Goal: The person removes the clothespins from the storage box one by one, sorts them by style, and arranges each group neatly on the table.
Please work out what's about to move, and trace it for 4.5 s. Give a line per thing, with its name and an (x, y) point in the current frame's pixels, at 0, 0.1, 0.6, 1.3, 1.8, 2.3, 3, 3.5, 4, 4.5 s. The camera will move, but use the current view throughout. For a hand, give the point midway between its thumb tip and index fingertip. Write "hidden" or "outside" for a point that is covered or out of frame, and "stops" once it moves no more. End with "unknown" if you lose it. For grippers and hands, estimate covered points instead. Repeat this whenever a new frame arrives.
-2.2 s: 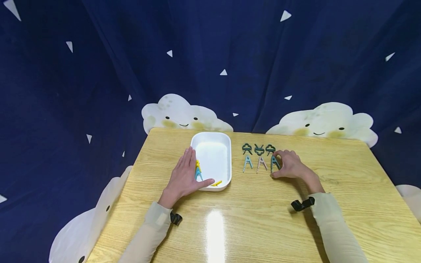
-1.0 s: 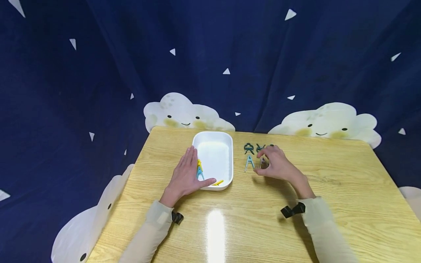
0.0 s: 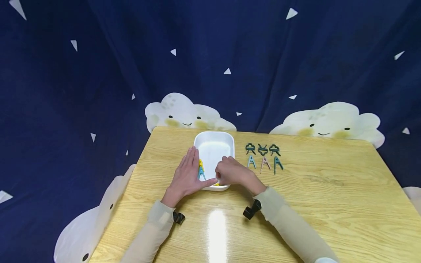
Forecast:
yellow clothespin: (217, 184) (216, 184) (211, 167) stops
right hand: (222, 182) (220, 182) (212, 168) (210, 167) (215, 171) (213, 170) (215, 171) (214, 167) (215, 171) (214, 168)

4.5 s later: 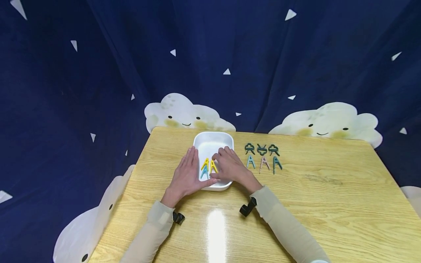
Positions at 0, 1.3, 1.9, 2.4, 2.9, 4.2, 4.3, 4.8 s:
yellow clothespin: (214, 167) (229, 159) (239, 161) (246, 169) (251, 175) stops
right hand: (213, 168) (230, 159) (240, 161) (246, 170) (252, 177) (246, 172) (244, 170) (226, 166)

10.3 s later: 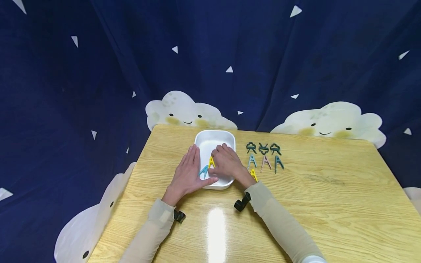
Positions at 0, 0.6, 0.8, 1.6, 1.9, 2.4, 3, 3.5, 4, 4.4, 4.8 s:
yellow clothespin: (212, 162) (213, 162) (215, 162) (229, 158) (238, 158) (252, 163) (264, 172) (267, 174) stops
right hand: (213, 165) (214, 164) (216, 163) (230, 159) (239, 159) (252, 164) (264, 174) (267, 177) (266, 175) (249, 171) (228, 169)

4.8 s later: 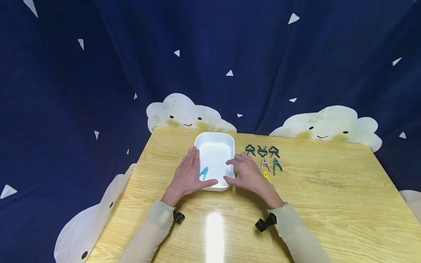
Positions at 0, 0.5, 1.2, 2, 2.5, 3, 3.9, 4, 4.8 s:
light blue clothespin: (204, 173) (204, 173) (205, 172) (207, 171) (208, 170) (208, 170) (209, 168) (210, 168) (223, 167)
right hand: (228, 171) (213, 174) (208, 173) (210, 171) (210, 172) (210, 173) (210, 169) (211, 169) (223, 169)

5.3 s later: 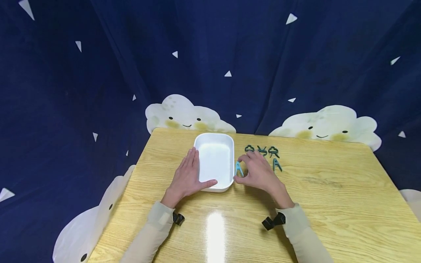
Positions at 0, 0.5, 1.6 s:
light blue clothespin: (239, 169) (263, 172) (280, 178)
right hand: (238, 169) (263, 172) (281, 177)

